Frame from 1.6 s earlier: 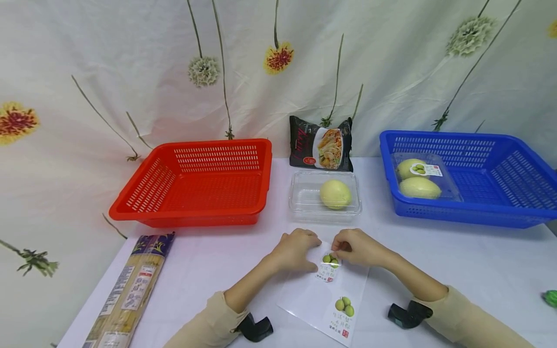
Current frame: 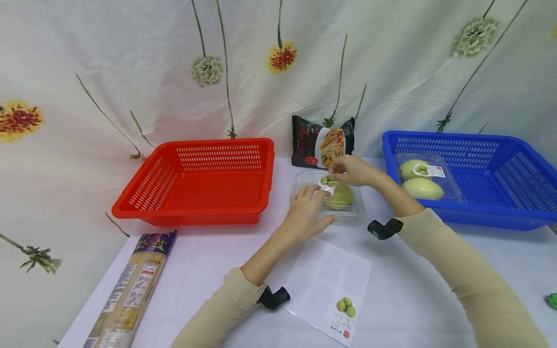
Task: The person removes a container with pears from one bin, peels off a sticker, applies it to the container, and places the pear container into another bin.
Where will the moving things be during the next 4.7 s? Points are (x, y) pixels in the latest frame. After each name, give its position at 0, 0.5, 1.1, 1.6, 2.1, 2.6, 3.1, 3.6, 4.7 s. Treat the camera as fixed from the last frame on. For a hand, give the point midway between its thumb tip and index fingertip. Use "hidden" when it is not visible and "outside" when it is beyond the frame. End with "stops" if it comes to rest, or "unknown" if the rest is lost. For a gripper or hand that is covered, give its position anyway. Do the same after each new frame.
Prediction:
clear plastic container with one pear: (328, 196) (328, 196) (328, 196) (328, 196) (328, 196) (330, 195) (330, 194) (335, 190) (338, 161)
white pear label sticker: (327, 186) (326, 188) (325, 190) (325, 190) (325, 190) (325, 189) (325, 188) (328, 186) (340, 154)
left hand: (321, 207) (321, 205) (325, 213) (325, 214) (314, 194) (307, 170) (312, 169) (309, 168) (301, 166)
right hand: (320, 178) (318, 181) (312, 171) (323, 171) (345, 189) (322, 233) (316, 219) (319, 209) (356, 157)

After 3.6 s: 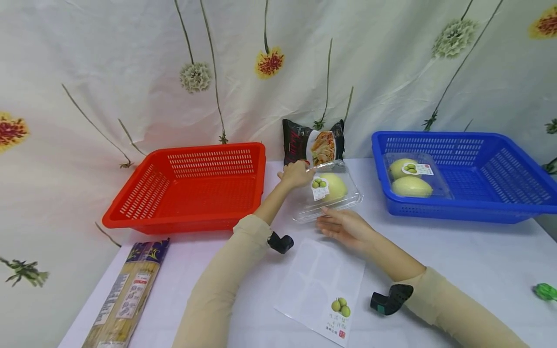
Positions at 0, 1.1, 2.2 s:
clear plastic container with one pear: (326, 191) (327, 163) (371, 161)
white pear label sticker: (320, 188) (330, 156) (374, 153)
left hand: (301, 171) (292, 168) (329, 166)
right hand: (311, 211) (345, 158) (380, 146)

